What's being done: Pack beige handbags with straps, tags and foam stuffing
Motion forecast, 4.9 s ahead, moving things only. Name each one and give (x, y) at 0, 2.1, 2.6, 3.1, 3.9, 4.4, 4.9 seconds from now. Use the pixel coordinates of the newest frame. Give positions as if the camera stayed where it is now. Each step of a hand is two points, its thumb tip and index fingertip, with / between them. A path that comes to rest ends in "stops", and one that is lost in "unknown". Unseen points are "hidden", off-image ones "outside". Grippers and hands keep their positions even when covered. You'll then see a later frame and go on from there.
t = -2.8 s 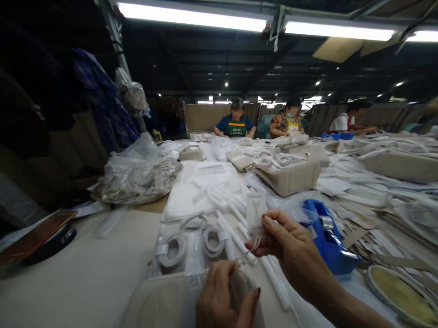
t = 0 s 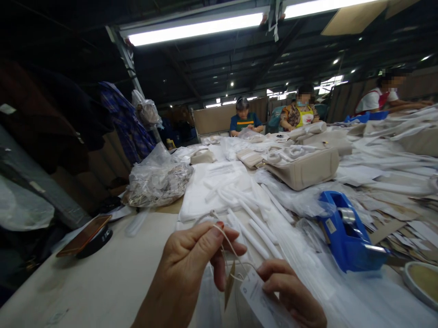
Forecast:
white and brown hang tag with string: (260, 297) hidden hidden hidden (243, 224) stops
beige handbag with coiled straps: (222, 305) (222, 305) (222, 305) (222, 305) (222, 279) (228, 279) (232, 284)
left hand: (223, 228)/(239, 241) (205, 270)/(217, 256) unknown

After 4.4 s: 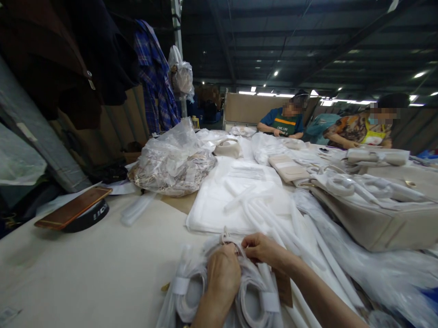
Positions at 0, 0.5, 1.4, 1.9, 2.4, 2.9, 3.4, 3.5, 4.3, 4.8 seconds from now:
white and brown hang tag with string: (284, 288) (284, 286) (262, 262) (249, 248) (250, 251) (251, 246) (240, 253) (236, 256) (236, 246) (241, 245)
beige handbag with coiled straps: (226, 317) (226, 327) outside outside outside outside outside stops
left hand: (229, 253)/(237, 255) (231, 255)/(237, 254) (237, 257)/(238, 260) (230, 249)/(239, 244) (239, 264)/(245, 240) (243, 258)/(243, 235) (242, 256)/(242, 249) (238, 251)/(238, 254) (231, 249)/(233, 260) (232, 248)/(234, 256)
right hand: (247, 255)/(243, 256) (249, 255)/(245, 256) (259, 243)/(255, 251) (249, 253)/(254, 252) (254, 255)/(243, 246) (245, 249)/(243, 253) (242, 259)/(241, 264) (242, 258)/(240, 255) (246, 250)/(250, 241) (251, 240)/(256, 232)

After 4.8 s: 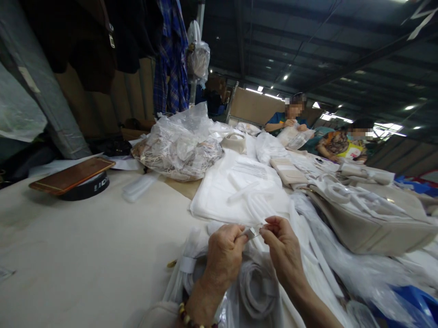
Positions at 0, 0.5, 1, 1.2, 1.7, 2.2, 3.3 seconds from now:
beige handbag with coiled straps: (222, 314) (225, 313) (225, 314) (224, 317) (225, 325) (225, 318) outside
left hand: (244, 235)/(246, 242) (247, 236)/(247, 243) (239, 221)/(241, 225) (233, 221)/(237, 223) (248, 236)/(254, 238) (248, 241)/(247, 236) (222, 239)/(215, 223)
right hand: (262, 230)/(265, 224) (260, 246)/(255, 243) (265, 229)/(259, 238) (261, 233)/(260, 247) (257, 241)/(251, 233) (246, 237)/(252, 247) (255, 244)/(253, 246)

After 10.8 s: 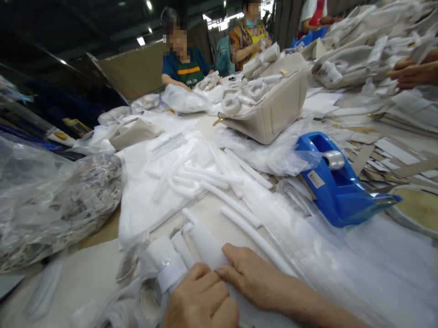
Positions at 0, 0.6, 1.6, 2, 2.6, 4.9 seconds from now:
beige handbag with coiled straps: (181, 319) outside (188, 327) outside outside (200, 320)
small white foam sheet: (207, 247) (211, 245) (202, 293) (203, 293) (214, 284) (226, 280)
left hand: (235, 306)/outside (230, 285)/(235, 302) (189, 244)/(184, 231) (190, 244)/(186, 231) (201, 251)/(207, 233) (215, 250)/(225, 245)
right hand: (217, 271)/(225, 276) (227, 291)/(222, 276) (233, 306)/(214, 273) (234, 302)/(217, 279) (223, 269)/(221, 268) outside/(230, 325)

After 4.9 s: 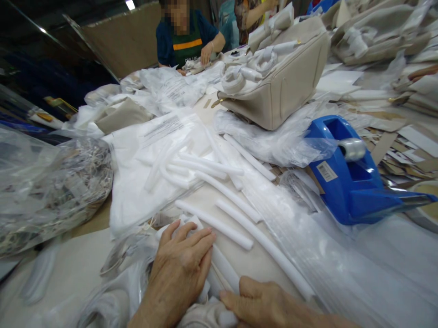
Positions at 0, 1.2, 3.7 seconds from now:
beige handbag with coiled straps: (192, 319) outside outside
small white foam sheet: (221, 273) (188, 300) (204, 259)
left hand: (210, 244)/(221, 239) outside outside
right hand: outside/(224, 316) outside (220, 270)/(211, 238)

